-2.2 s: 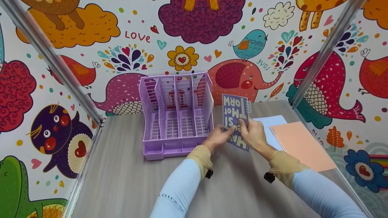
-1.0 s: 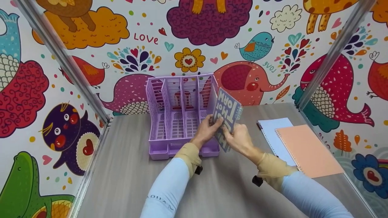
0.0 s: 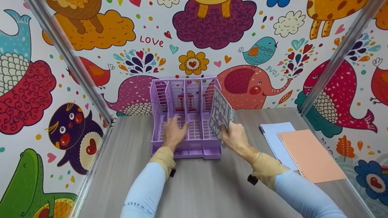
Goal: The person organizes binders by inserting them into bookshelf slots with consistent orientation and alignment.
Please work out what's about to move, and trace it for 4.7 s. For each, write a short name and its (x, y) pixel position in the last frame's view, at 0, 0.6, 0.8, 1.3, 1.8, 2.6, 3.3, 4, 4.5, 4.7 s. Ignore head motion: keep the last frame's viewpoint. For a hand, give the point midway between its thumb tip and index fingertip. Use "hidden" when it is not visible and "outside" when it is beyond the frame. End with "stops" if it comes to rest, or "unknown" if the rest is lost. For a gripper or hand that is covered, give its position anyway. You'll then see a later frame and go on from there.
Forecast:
grey-blue spiral notebook with lettering: (221, 114) (221, 111) (220, 111) (218, 109) stops
left hand: (184, 123) (160, 137) (160, 139) stops
right hand: (220, 126) (220, 123) (219, 123) (217, 120) (216, 120) (215, 120) (215, 117) (215, 119) stops

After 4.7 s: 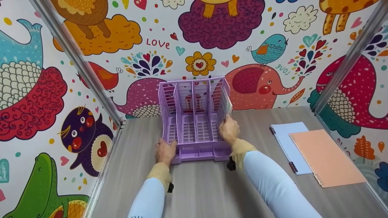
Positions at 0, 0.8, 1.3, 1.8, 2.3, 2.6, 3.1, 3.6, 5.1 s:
right hand: (224, 122) (220, 124) (220, 132) (218, 126) (219, 128) (222, 125) stops

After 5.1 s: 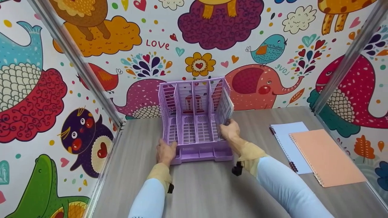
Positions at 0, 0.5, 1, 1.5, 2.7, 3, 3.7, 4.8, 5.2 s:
left hand: (168, 144) (168, 144) (168, 143) (172, 138) (223, 138) (232, 141) (243, 143) (251, 148) (254, 150)
right hand: (223, 125) (227, 126) (232, 127) (237, 127) (247, 131) (251, 133) (259, 134) (273, 141) (278, 146)

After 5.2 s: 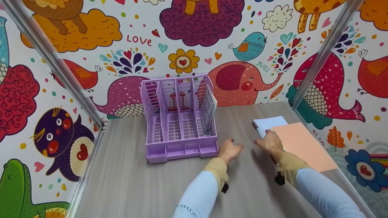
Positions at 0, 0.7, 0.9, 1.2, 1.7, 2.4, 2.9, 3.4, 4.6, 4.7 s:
light blue binder notebook: (270, 127) (270, 127) (270, 127) (270, 127) (270, 133) (268, 134) (267, 134) (266, 134) (256, 134) (255, 134)
peach binder notebook: (304, 147) (304, 147) (304, 147) (304, 147) (304, 147) (298, 152) (299, 151) (298, 151) (287, 151) (287, 151)
right hand: (261, 140) (267, 151) (267, 153) (266, 157) (264, 156) (259, 156) (263, 156) (261, 159) (252, 159) (252, 160)

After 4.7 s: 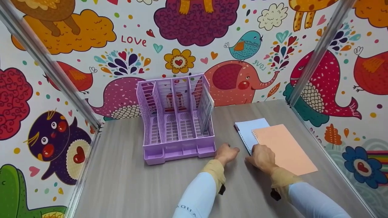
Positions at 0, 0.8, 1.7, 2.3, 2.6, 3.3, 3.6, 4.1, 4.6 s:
light blue binder notebook: (252, 134) (252, 133) (248, 136) (246, 141) (244, 143) (243, 145) (242, 145) (242, 145) (242, 140)
right hand: (250, 159) (255, 152) (250, 157) (245, 162) (241, 164) (237, 165) (237, 166) (236, 164) (239, 158)

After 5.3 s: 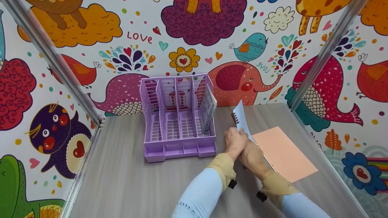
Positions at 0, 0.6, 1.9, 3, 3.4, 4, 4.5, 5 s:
light blue binder notebook: (243, 125) (246, 115) (243, 106) (232, 105) (225, 108) (217, 111) (211, 109) (204, 107)
left hand: (242, 135) (249, 134) (244, 125) (192, 124) (175, 128) (155, 135) stops

